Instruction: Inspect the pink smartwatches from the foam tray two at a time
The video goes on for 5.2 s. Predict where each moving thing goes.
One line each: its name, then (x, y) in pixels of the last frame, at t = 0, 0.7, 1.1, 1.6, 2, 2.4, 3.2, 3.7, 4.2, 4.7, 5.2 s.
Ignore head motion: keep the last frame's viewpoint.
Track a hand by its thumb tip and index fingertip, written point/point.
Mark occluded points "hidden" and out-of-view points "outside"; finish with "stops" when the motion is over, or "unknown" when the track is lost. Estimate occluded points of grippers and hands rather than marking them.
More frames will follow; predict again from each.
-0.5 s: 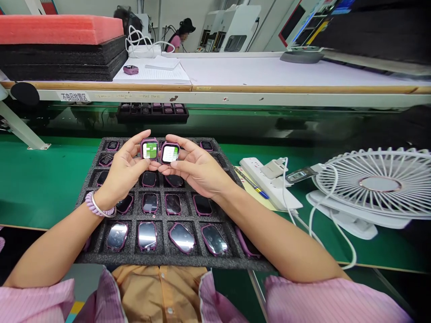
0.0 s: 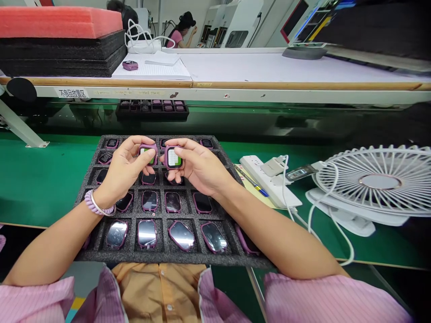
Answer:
pink smartwatch: (148, 154) (152, 148) (153, 152) (153, 150) (154, 149) (153, 150) (140, 151) (142, 149) (191, 155) (191, 159) (191, 159)
pink smartwatch: (174, 157) (173, 153) (176, 155) (176, 153) (176, 154) (176, 155) (162, 155) (198, 129) (240, 144) (231, 147) (212, 158)
left hand: (159, 151)/(152, 144) (153, 159)/(151, 129) (154, 151)/(154, 139) (153, 154)/(154, 134) (151, 155)/(154, 131) (151, 155)/(154, 132) (157, 157)/(148, 138) (152, 155)/(151, 139) (196, 164)/(192, 149) (173, 154)/(167, 139) (88, 180)/(88, 173)
right hand: (168, 151)/(165, 145) (166, 167)/(166, 141) (168, 150)/(169, 145) (166, 163)/(170, 141) (171, 147)/(172, 141) (169, 154)/(171, 142) (166, 159)/(162, 139) (192, 132)/(192, 114) (220, 137)/(221, 135) (218, 158)/(216, 141) (210, 159)/(202, 150)

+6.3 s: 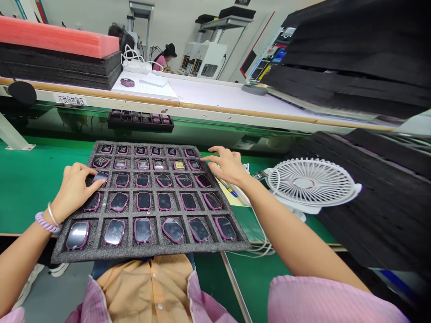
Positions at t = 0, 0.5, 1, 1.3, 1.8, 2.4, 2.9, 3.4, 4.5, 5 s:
pink smartwatch: (100, 179) (92, 171) (103, 160) (143, 156) (144, 159) (142, 162) stops
pink smartwatch: (122, 180) (122, 180) (130, 172) (156, 162) (158, 163) (157, 166) (157, 168) stops
left hand: (105, 179)/(98, 176) (99, 171)/(96, 166) (121, 163)/(113, 156) (147, 162)/(148, 153) (148, 165)/(147, 151) (148, 168)/(146, 153) stops
right hand: (209, 162)/(200, 162) (144, 173)/(139, 171) (126, 179)/(128, 172) (155, 163)/(148, 155) (162, 167)/(152, 154) (163, 170)/(151, 157) (163, 172)/(151, 158) stops

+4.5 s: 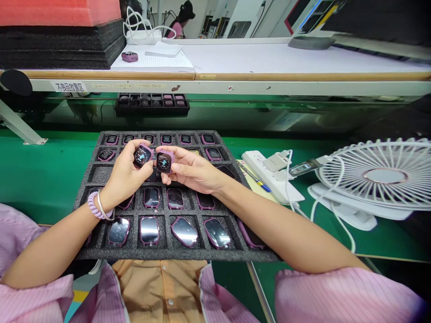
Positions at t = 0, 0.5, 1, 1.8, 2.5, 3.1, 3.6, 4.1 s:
pink smartwatch: (141, 156) (142, 156) (145, 153) (150, 159) (153, 160) (153, 158) (155, 161) (156, 162)
pink smartwatch: (164, 161) (164, 163) (169, 158) (170, 158) (172, 158) stops
left hand: (151, 162)/(149, 144) (151, 162)/(149, 144) (147, 152)/(146, 140) (154, 163)/(153, 147) (159, 165)/(156, 150) (160, 169)/(155, 149) (156, 159)/(158, 151) (156, 162)/(157, 152)
right hand: (170, 166)/(155, 151) (170, 169)/(156, 152) (168, 154)/(160, 145) (170, 165)/(163, 148) (169, 168)/(164, 150) (170, 172)/(164, 149) (170, 160)/(167, 150) (170, 167)/(167, 150)

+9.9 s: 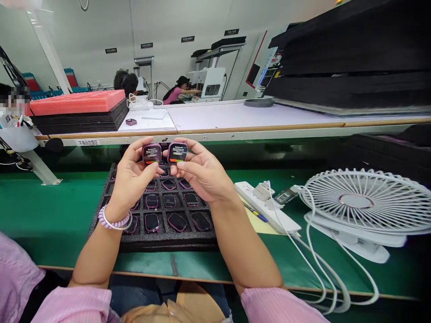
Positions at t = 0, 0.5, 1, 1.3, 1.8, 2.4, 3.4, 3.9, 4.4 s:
pink smartwatch: (152, 153) (159, 157) (156, 154) (148, 123) (132, 120) (134, 118) (133, 116) (147, 154) (150, 157)
pink smartwatch: (177, 153) (179, 157) (174, 153) (169, 122) (164, 116) (165, 113) (167, 108) (171, 153) (173, 155)
left hand: (162, 163)/(153, 140) (160, 160)/(160, 142) (151, 155)/(156, 137) (143, 128)/(149, 102) (131, 128)/(130, 97) (137, 136)/(132, 90) (155, 128)/(136, 91) (160, 162)/(149, 138) (155, 164)/(152, 143)
right hand: (174, 165)/(175, 142) (171, 160)/(174, 146) (179, 140)/(169, 142) (173, 104)/(164, 107) (152, 122)/(157, 100) (161, 122)/(158, 97) (164, 125)/(158, 90) (172, 163)/(167, 139) (171, 159)/(168, 142)

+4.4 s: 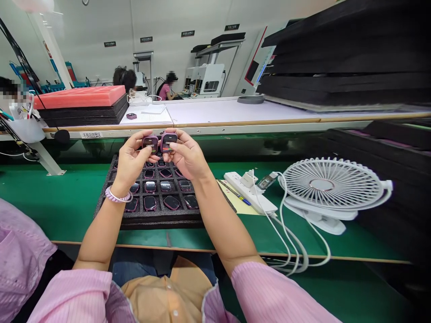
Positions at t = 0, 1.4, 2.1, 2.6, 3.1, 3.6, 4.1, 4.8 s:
pink smartwatch: (150, 144) hidden (125, 136) (153, 142) (157, 145) (158, 145) (158, 145) (155, 148)
pink smartwatch: (169, 143) hidden (201, 133) (170, 142) (174, 144) (174, 144) (173, 144) (171, 148)

